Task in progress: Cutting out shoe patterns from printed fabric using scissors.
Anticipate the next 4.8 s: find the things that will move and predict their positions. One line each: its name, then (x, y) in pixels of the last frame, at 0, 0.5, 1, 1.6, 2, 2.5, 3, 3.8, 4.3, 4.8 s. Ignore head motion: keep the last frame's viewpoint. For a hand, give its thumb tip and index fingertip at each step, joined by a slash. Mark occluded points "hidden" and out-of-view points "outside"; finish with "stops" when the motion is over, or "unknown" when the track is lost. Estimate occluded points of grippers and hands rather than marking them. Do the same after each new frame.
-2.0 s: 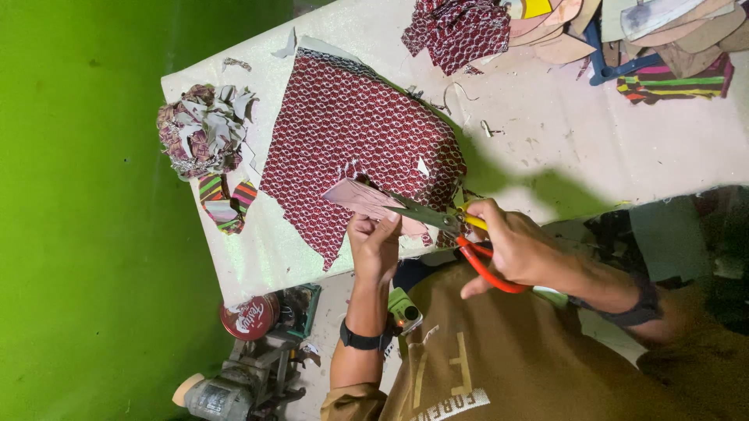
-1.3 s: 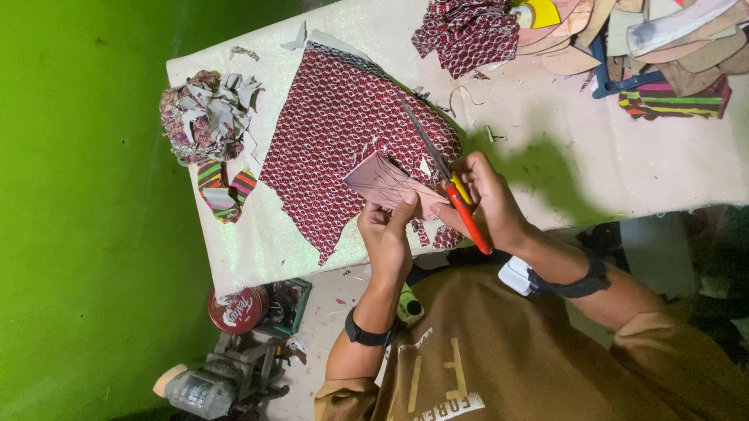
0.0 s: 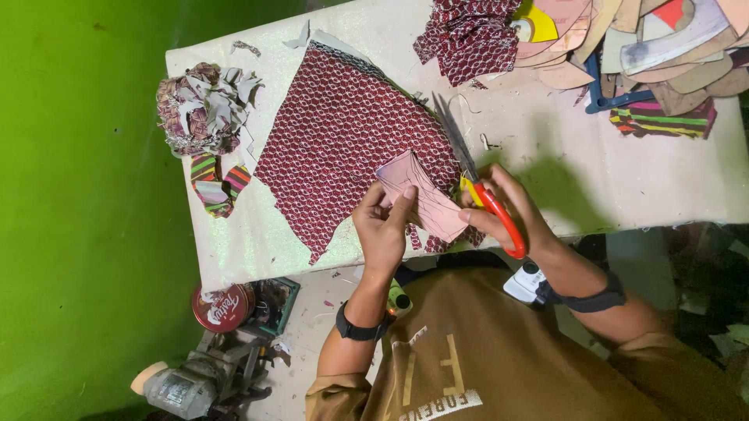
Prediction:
scissors with red and yellow handles: (473, 180) (475, 178) (478, 166) (440, 171) (414, 181) (417, 183) (422, 198) stops
pink shoe pattern template: (423, 198) (426, 195) (423, 183) (356, 193) (294, 199) (296, 197) (326, 221) (420, 195) (449, 165) (425, 175)
small red patterned fabric cutout: hidden hidden hidden hidden hidden hidden (315, 172) (455, 149) (499, 87) outside
left hand: (409, 190)/(408, 189) (413, 190)/(410, 187) (401, 175)/(406, 172) (334, 186)/(337, 182) (272, 193)/(273, 192) (277, 191)/(282, 180) (317, 206)/(315, 185) (417, 179)/(422, 165) (440, 150)/(441, 139) (413, 160)/(413, 153)
right hand: (462, 217)/(474, 194) (466, 216)/(474, 191) (463, 204)/(478, 181) (424, 202)/(438, 183) (403, 200)/(412, 180) (402, 202)/(403, 180) (380, 190)/(386, 172) (477, 121)/(479, 116) (535, 71)/(537, 64) outside

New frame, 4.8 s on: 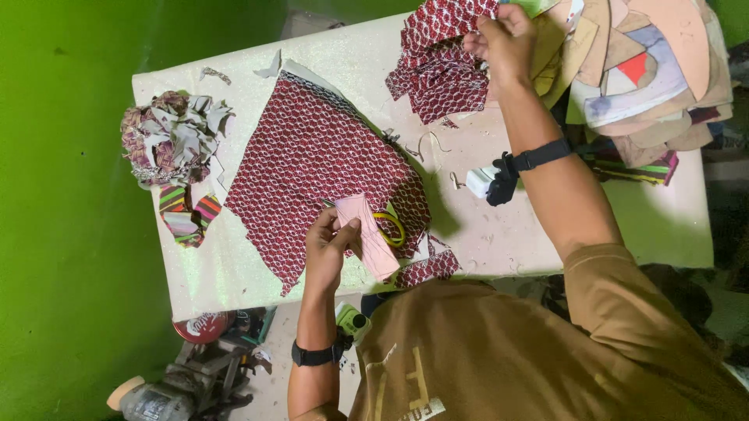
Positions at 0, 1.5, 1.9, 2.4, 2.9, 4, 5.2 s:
pink shoe pattern template: (366, 236) (305, 245) (285, 253) (304, 262) (307, 247) (293, 258) (287, 256)
large red patterned fabric sheet: (320, 170) (320, 170) (324, 171) (336, 172) (330, 174) (333, 177) (323, 175)
left hand: (355, 222)/(356, 215) (267, 291)/(272, 284) (273, 293)/(270, 281) (282, 279)/(279, 274) (280, 273)/(278, 274) (283, 269)/(283, 267) (273, 274)/(276, 268)
right hand: (481, 23)/(484, 18) (317, 232)/(316, 226) (298, 243)/(297, 236) (315, 252)/(316, 245) (321, 238)/(321, 233) (307, 251)/(311, 248) (306, 246)/(308, 250)

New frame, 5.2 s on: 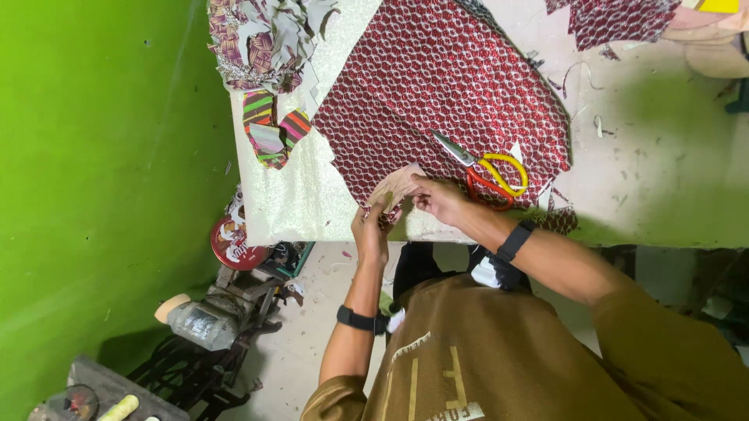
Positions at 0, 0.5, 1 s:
pink shoe pattern template: (394, 187) (395, 180) (379, 194)
large red patterned fabric sheet: (437, 101) (433, 101) (421, 107)
left hand: (385, 204)/(384, 198) (415, 235)/(381, 201) (386, 193)/(395, 193)
right hand: (414, 179)/(411, 184) (411, 179)/(411, 185) (410, 199)/(412, 208)

